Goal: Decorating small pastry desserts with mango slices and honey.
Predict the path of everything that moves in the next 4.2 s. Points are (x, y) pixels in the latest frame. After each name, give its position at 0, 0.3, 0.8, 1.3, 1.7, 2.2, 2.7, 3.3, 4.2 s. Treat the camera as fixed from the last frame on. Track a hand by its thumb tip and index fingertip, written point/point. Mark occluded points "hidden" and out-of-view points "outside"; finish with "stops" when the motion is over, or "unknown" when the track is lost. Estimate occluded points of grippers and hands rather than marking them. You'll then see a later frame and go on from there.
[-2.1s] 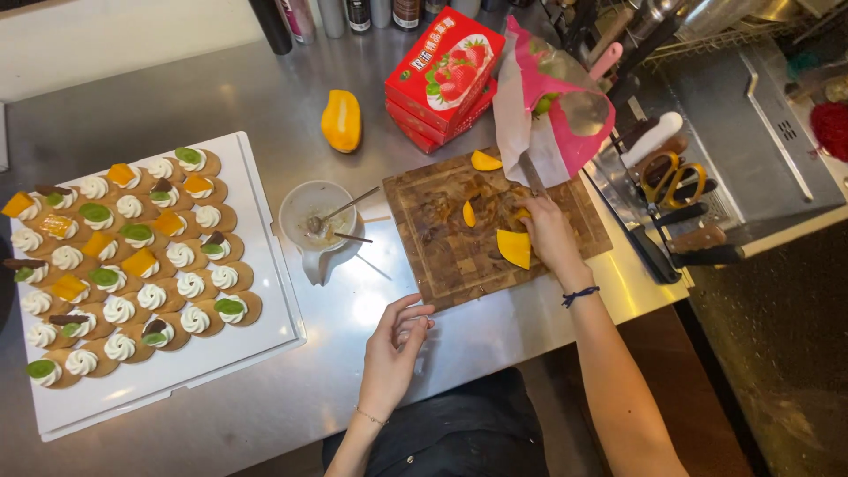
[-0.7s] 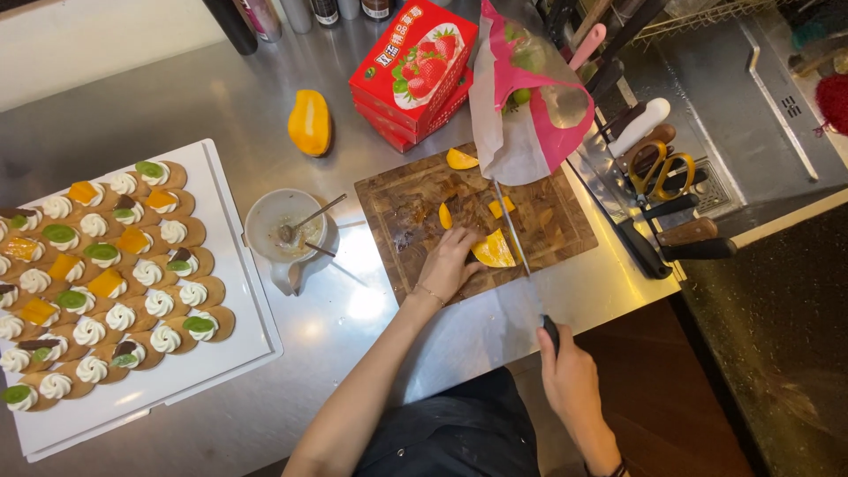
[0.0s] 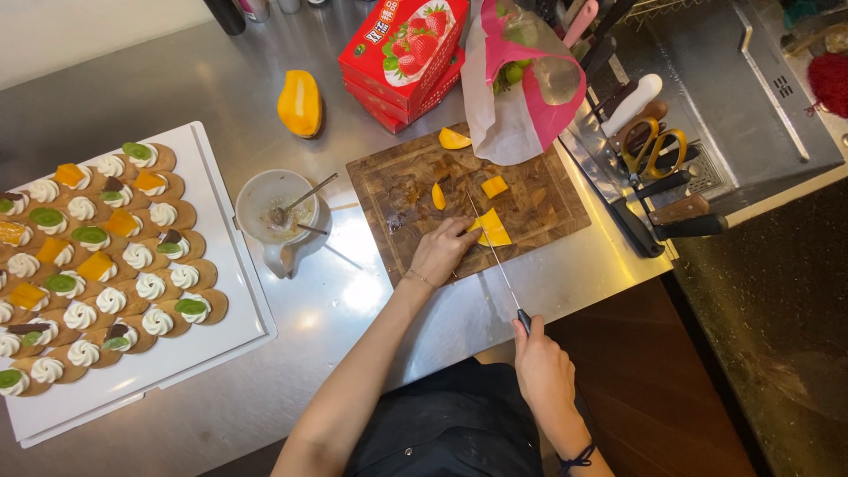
serrated knife with black handle: (501, 266) (490, 246) (499, 239) (562, 192) (349, 290) (306, 311) (295, 298) (281, 286) (301, 248)
mango slice trimmed to a small chunk: (492, 229) (491, 229) (493, 229) (503, 225) (412, 244) (373, 263) (354, 270) (340, 287) (350, 301)
strip of mango peel: hidden hidden hidden hidden hidden hidden hidden (322, 306) (357, 306)
left hand: (464, 243)/(477, 230) (461, 243)/(475, 230) (446, 189)/(453, 172) (519, 250)/(499, 205) (381, 190)/(402, 212) (332, 213)/(360, 235) (307, 219)/(335, 247) (244, 233)/(320, 262) (264, 238)/(345, 272)
right hand: (514, 323)/(532, 334) (502, 301)/(519, 309) (510, 297)/(510, 305) (542, 271)/(544, 249) (436, 305)/(433, 260) (409, 312)/(386, 278) (398, 314)/(384, 267) (396, 310)/(381, 265) (407, 289)/(400, 254)

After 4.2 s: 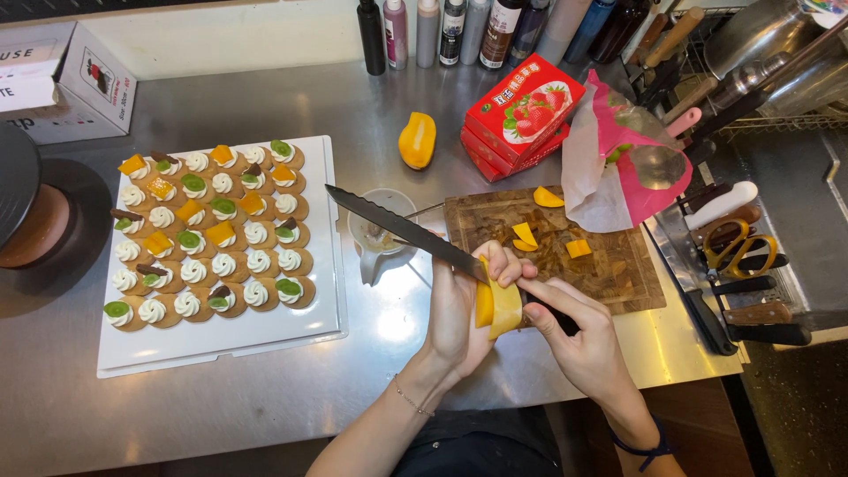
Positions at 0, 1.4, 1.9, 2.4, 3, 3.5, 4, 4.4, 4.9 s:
serrated knife with black handle: (444, 252) (570, 331) (563, 325) (571, 354) (623, 270) (615, 276) stops
thin brown glazing brush: (401, 241) (401, 241) (401, 241) (401, 241) (401, 241) (401, 241) (411, 256) (372, 229) (29, 382)
mango slice trimmed to a small chunk: (485, 303) (568, 269) (567, 268) (548, 261) (518, 268) (445, 292) (325, 346) (195, 357) (82, 374)
strip of mango peel: (505, 305) (574, 365) (566, 355) (580, 393) (607, 261) stops
left hand: (427, 235)/(485, 279) (556, 280)/(560, 267) (556, 280)/(560, 267) (552, 269)/(547, 253) (511, 274)/(509, 256) (446, 314)/(438, 300) (307, 341)/(328, 332) (208, 367)/(211, 339) (94, 389)/(106, 353)
right hand: (525, 309)/(521, 278) (601, 380)/(595, 369) (589, 367)/(585, 360) (608, 410)/(603, 402) (620, 279)/(634, 258) (461, 312)/(460, 290) (411, 259)/(426, 246) (381, 216)/(384, 226) (45, 374)/(97, 365)

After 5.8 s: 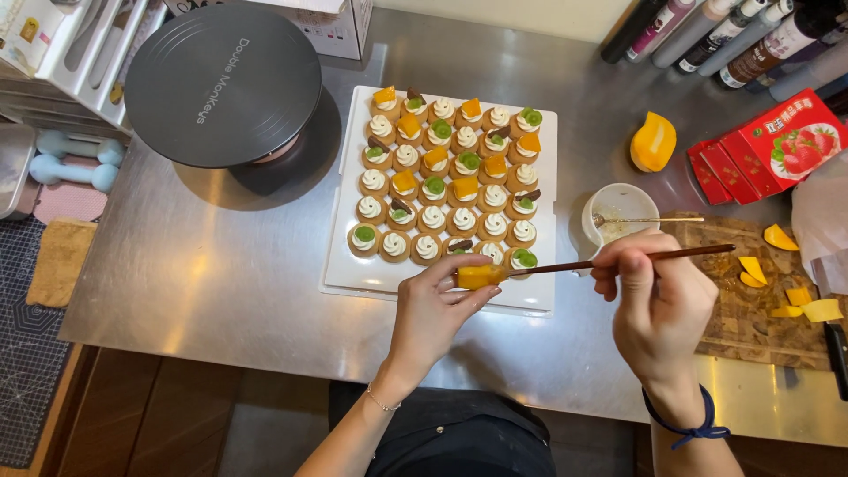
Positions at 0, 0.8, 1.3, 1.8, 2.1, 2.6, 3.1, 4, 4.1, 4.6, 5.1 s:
thin brown glazing brush: (616, 260) (659, 257) (653, 255) (653, 255) (653, 255) (653, 255) (653, 255) (653, 255) (653, 255) (653, 255) (665, 231)
mango slice trimmed to a small chunk: (478, 276) (485, 303) (474, 298) (458, 216) (390, 201) (367, 201) stops
small mango chunk: (786, 311) (786, 311) (786, 311) (786, 311) (786, 311) hidden hidden (791, 311) (782, 317) (706, 328) (599, 306)
left hand: (493, 292)/(488, 260) (484, 312)/(485, 290) (466, 304)/(469, 286) (371, 279)/(368, 261) (333, 281)/(329, 265) (324, 286)/(323, 272) (323, 283)/(324, 269) (697, 321)/(694, 303) (734, 331)/(729, 315) (735, 322)/(747, 323) (635, 304)/(631, 290)
right hand: (629, 242)/(608, 257) (664, 252)/(652, 249) (486, 307)/(484, 287) (458, 225)/(466, 215) (392, 207)/(399, 194) (370, 203)/(367, 192) (368, 196)/(365, 181) (808, 310)/(840, 305) (793, 309)/(812, 306) (777, 345)/(775, 311) (671, 230)/(665, 226)

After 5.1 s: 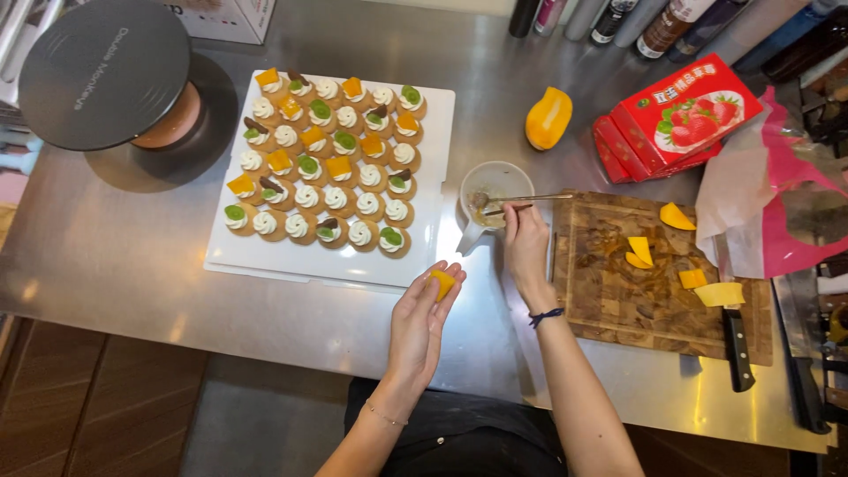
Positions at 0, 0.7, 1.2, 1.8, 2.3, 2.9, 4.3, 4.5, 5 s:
thin brown glazing brush: (510, 208) (421, 305) (395, 285) (499, 232) stops
small mango chunk: (441, 284) (347, 255) (290, 252) (261, 257) (275, 252) (276, 244) (284, 222) stops
left hand: (431, 279)/(446, 266) (334, 252)/(362, 232) (279, 253)/(310, 231) (248, 257)/(274, 249) (259, 259)/(283, 247) (256, 256)/(275, 242) (185, 264)/(198, 247) (182, 268)/(194, 252) (282, 276)/(299, 265)
right hand: (511, 207)/(509, 202) (410, 308)/(413, 296) (392, 279)/(392, 275) (504, 233)/(499, 226) (364, 262)/(370, 252) (270, 252)/(278, 234) (275, 221)/(276, 210) (265, 209)/(269, 195) (591, 331)/(589, 321)

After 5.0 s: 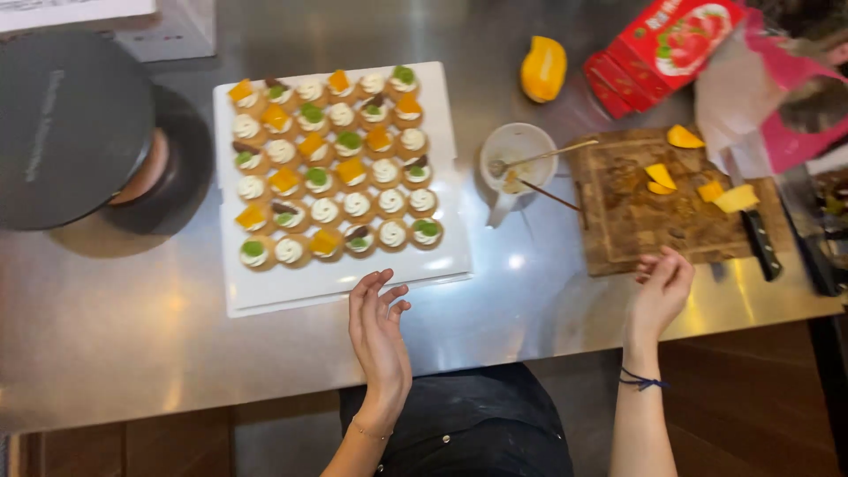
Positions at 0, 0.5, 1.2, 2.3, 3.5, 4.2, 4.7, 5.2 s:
thin brown glazing brush: (547, 193) (547, 193) (547, 193) (637, 156) (677, 184) (592, 169) (580, 160) (580, 160)
square mango piece: (710, 191) (710, 191) (731, 183) (529, 245) (548, 226) (510, 248) (423, 257) (406, 208)
left hand: (372, 291)/(380, 275) (602, 252)/(608, 241) (667, 236)/(679, 237) (533, 243)/(535, 227) (564, 221)/(556, 195) (497, 250)/(506, 232) (413, 270)/(409, 254) (346, 259)/(355, 244)
right hand: (670, 259)/(661, 251) (723, 189)/(734, 180) (755, 177)/(757, 161) (667, 142)/(649, 146) (715, 168)/(685, 176) (608, 164)/(592, 163) (431, 274)/(434, 242) (405, 222)/(409, 202)

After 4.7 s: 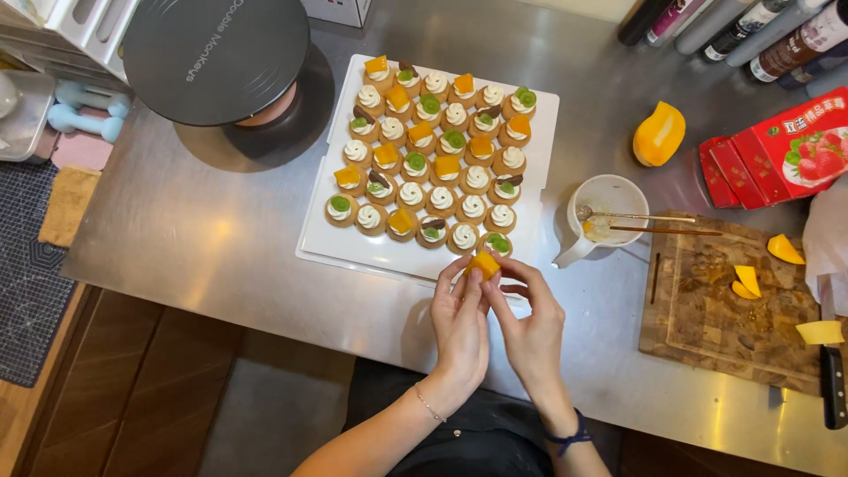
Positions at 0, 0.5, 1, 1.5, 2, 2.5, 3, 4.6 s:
square mango piece: (484, 266) (483, 218) (475, 202) stops
left hand: (472, 274)/(472, 258) (416, 243)/(427, 233) (369, 240)/(380, 231) (370, 242)/(381, 234) (337, 257)/(353, 246) (324, 275)/(338, 261) (324, 278)/(337, 264) outside/(412, 473)
right hand: (487, 283)/(500, 256) (478, 229)/(488, 213) (475, 205)/(474, 194) (476, 208)/(474, 194) (563, 226)/(553, 219) (536, 229)/(536, 219) (537, 252)/(548, 247) (549, 271)/(564, 262)

